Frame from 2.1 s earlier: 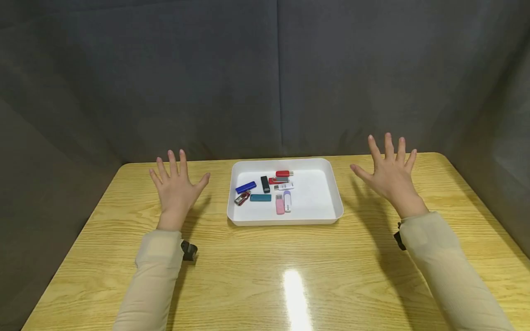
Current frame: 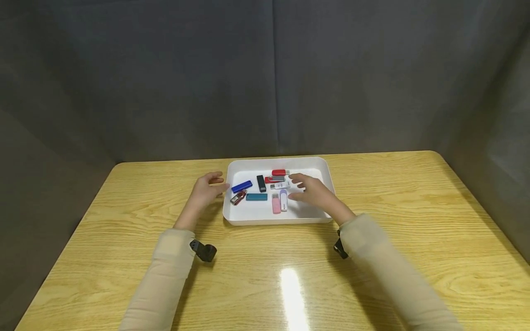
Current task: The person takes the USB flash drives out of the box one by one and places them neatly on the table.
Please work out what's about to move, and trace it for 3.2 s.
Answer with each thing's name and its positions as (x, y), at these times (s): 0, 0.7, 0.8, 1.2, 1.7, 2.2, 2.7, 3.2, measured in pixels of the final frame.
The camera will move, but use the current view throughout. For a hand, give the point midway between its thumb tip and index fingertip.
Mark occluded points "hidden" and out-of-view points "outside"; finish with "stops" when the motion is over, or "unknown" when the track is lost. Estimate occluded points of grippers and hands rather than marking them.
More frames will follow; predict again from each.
white and lavender USB flash drive: (284, 200) (284, 200) (284, 200) (283, 198) (283, 198) (282, 199) (288, 194) (290, 186)
right hand: (289, 185) (282, 194) (281, 196) (281, 197) (280, 197) (279, 198) (284, 195) (289, 186)

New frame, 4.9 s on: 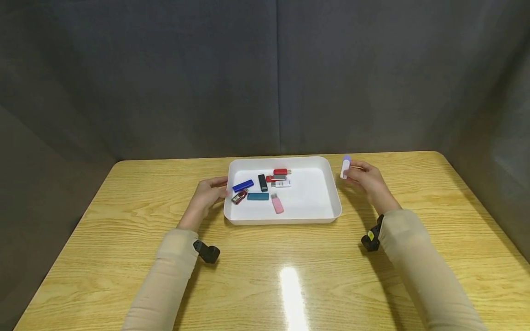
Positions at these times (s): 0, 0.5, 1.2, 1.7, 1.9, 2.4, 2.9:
white and lavender USB flash drive: (345, 167) (349, 169) (350, 175) (347, 177) (346, 177) (347, 178) hidden
right hand: (340, 167) (347, 170) (348, 174) (345, 175) (344, 176) (347, 176) (332, 159)

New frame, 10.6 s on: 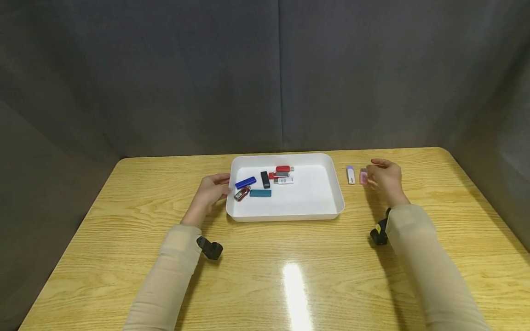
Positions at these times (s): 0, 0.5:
right hand: (363, 164) (319, 159)

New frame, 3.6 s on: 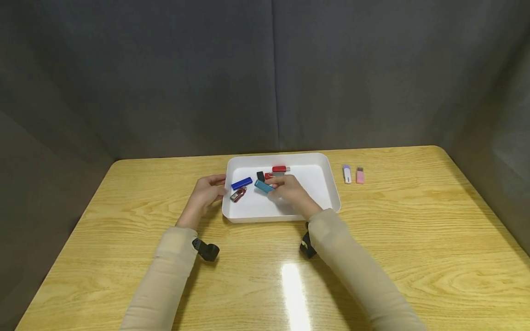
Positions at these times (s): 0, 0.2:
teal USB flash drive: (264, 187) (270, 178)

